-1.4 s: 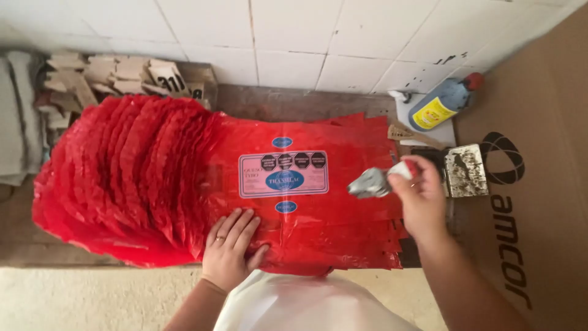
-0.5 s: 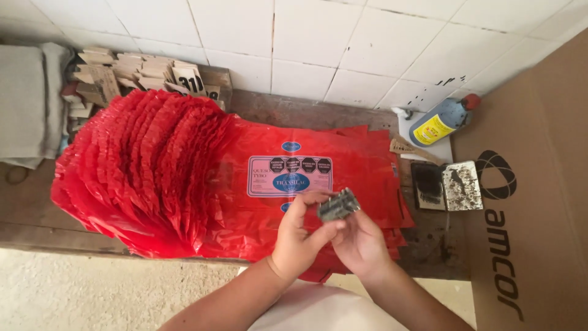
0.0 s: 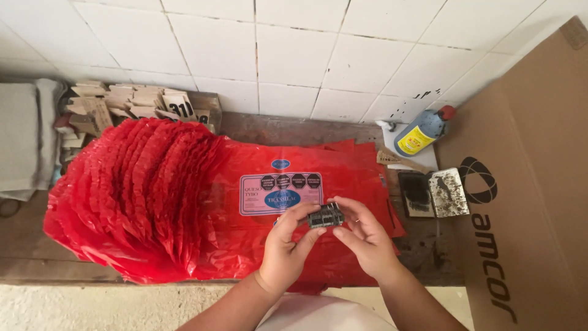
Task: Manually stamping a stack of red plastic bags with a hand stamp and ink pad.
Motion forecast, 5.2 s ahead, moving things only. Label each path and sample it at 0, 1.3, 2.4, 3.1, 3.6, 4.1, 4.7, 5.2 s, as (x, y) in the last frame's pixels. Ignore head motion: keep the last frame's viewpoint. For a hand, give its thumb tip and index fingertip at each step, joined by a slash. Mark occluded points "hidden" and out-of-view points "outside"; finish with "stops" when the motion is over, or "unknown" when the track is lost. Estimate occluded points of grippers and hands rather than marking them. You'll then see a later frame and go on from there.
metal date stamp with red and white handle: (325, 216) (330, 224) (330, 223) (333, 228) (331, 222) (335, 217) (332, 212) (330, 212)
left hand: (322, 230)/(317, 208) (318, 216)/(321, 214) (317, 217)/(320, 211) (322, 219)/(324, 218) (318, 218)/(319, 211) (322, 222)/(326, 202) (319, 215)/(322, 196) (318, 214)/(322, 195)
right hand: (337, 230)/(336, 201) (320, 238)/(326, 227) (334, 241)/(334, 218) (338, 236)/(338, 230) (340, 238)/(337, 215) (343, 236)/(341, 206) (337, 230)/(341, 201) (337, 229)/(339, 201)

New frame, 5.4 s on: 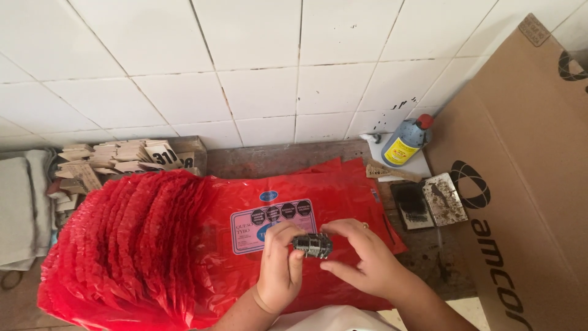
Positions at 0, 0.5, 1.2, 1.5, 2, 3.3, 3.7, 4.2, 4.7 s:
metal date stamp with red and white handle: (312, 246) (313, 246) (313, 245) (314, 246) (320, 248) (441, 183) (423, 185) (418, 186) (370, 213)
left hand: (297, 254)/(302, 232) (296, 255)/(302, 231) (297, 255)/(303, 231) (298, 256)/(302, 232) (304, 257)/(309, 234) (295, 271)/(288, 247) (262, 297)/(251, 277) (264, 299)/(251, 276) (284, 303)/(281, 277)
right hand: (322, 265)/(323, 229) (323, 263)/(323, 232) (323, 262)/(324, 232) (321, 264)/(323, 231) (326, 262)/(324, 235) (444, 192)/(457, 172) (428, 187)/(431, 170) (423, 186)/(426, 170) (380, 215)/(384, 192)

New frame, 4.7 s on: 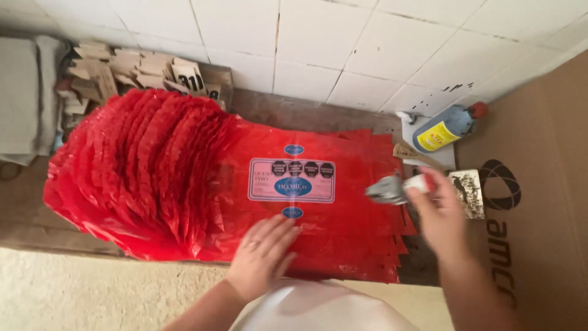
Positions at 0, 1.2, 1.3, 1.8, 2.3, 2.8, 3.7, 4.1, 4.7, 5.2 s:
metal date stamp with red and white handle: (399, 188) (373, 188) (380, 190) (364, 198) (325, 223) (370, 216) (354, 207) (334, 240) (364, 213) (381, 238)
left hand: (295, 254)/(298, 229) (318, 257)/(317, 223) (312, 245)/(315, 220) (286, 224)/(285, 219) (279, 218)/(285, 220) (281, 234)/(281, 227) (276, 236)/(276, 226) (284, 208)/(284, 203) (275, 244)/(273, 233) (277, 238)/(275, 237)
right hand: (410, 192)/(419, 170) (385, 193)/(399, 171) (402, 191)/(409, 175) (384, 194)/(380, 189) (325, 232)/(335, 209) (384, 217)/(394, 193) (364, 209)/(374, 185) (337, 248)/(348, 223) (376, 217)/(388, 192) (397, 243)/(405, 220)

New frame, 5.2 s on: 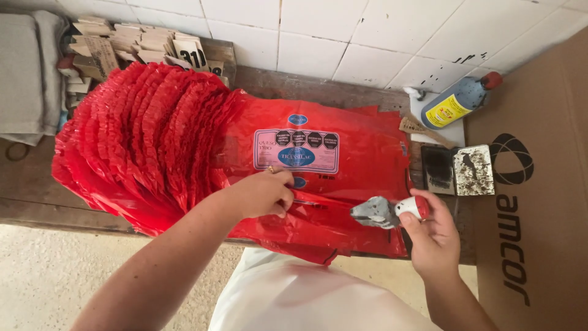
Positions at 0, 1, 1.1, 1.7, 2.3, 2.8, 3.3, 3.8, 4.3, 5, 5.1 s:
metal date stamp with red and white handle: (388, 211) (344, 186) (361, 180) (327, 203) (478, 150) (457, 153) (460, 153) (368, 222) (326, 208) (383, 207) (384, 211)
left hand: (282, 214)/(281, 213) (280, 217)/(289, 203) (281, 208)/(283, 200) (291, 190)/(293, 176) (272, 182)/(281, 186) (280, 210)/(284, 199) (275, 224)/(278, 208) (286, 187)/(283, 189) (278, 202)/(281, 210) (281, 226)/(278, 214) (279, 224)/(274, 216)
right hand: (404, 215)/(413, 193) (349, 183)/(357, 160) (371, 179)/(382, 158) (325, 210)/(335, 189) (487, 155)/(508, 137) (458, 155)/(472, 136) (481, 156)/(498, 139) (380, 225)/(387, 200) (326, 216)/(336, 192) (405, 204)/(410, 186) (407, 210)/(411, 192)

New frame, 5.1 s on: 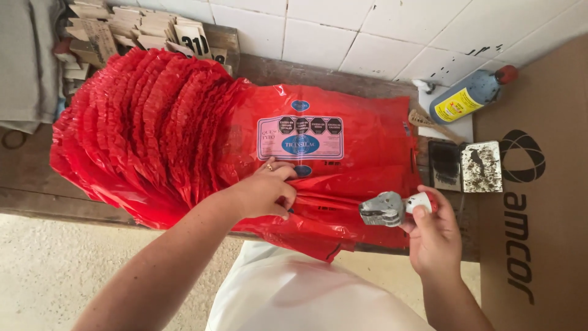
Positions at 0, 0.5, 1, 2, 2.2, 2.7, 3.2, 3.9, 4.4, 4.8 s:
metal date stamp with red and white handle: (393, 208) (391, 224) (368, 197) (339, 199) (337, 192) (389, 193) (331, 199) (344, 210) (364, 176) (335, 196)
left hand: (285, 219)/(281, 211) (292, 207)/(290, 208) (319, 242)/(322, 235) (301, 182)/(301, 180) (308, 209)/(310, 201) (302, 205)/(300, 199) (301, 195)/(304, 189) (297, 182)/(296, 178) (296, 197)/(296, 189) (297, 176)/(295, 171)
right hand: (418, 208)/(422, 190) (418, 217)/(411, 200) (391, 185)/(372, 170) (337, 210)/(350, 187) (334, 199)/(345, 175) (406, 199)/(417, 172) (329, 207)/(338, 186) (347, 220)/(356, 196) (375, 173)/(385, 149) (333, 205)/(344, 183)

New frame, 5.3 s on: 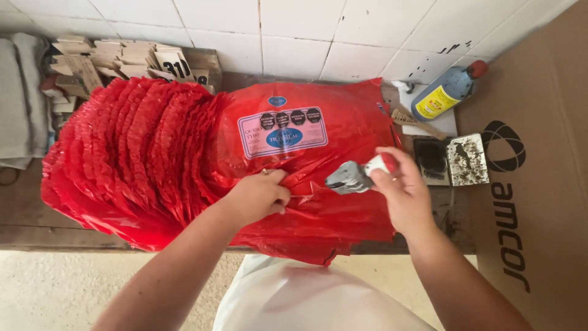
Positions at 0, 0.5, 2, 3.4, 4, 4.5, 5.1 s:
metal date stamp with red and white handle: (360, 175) (318, 200) (445, 145) (350, 210) (326, 188) (366, 192) (360, 199)
left hand: (282, 213)/(280, 204) (279, 188)/(279, 183) (281, 194)/(280, 191) (277, 190)/(270, 196) (274, 225)/(280, 209) (283, 204)/(282, 197) (282, 205)/(280, 209)
right hand: (371, 171)/(380, 147) (319, 207)/(325, 185) (449, 146)/(462, 127) (361, 212)/(366, 186) (331, 193)/(336, 168) (385, 195)/(393, 169) (376, 202)/(382, 178)

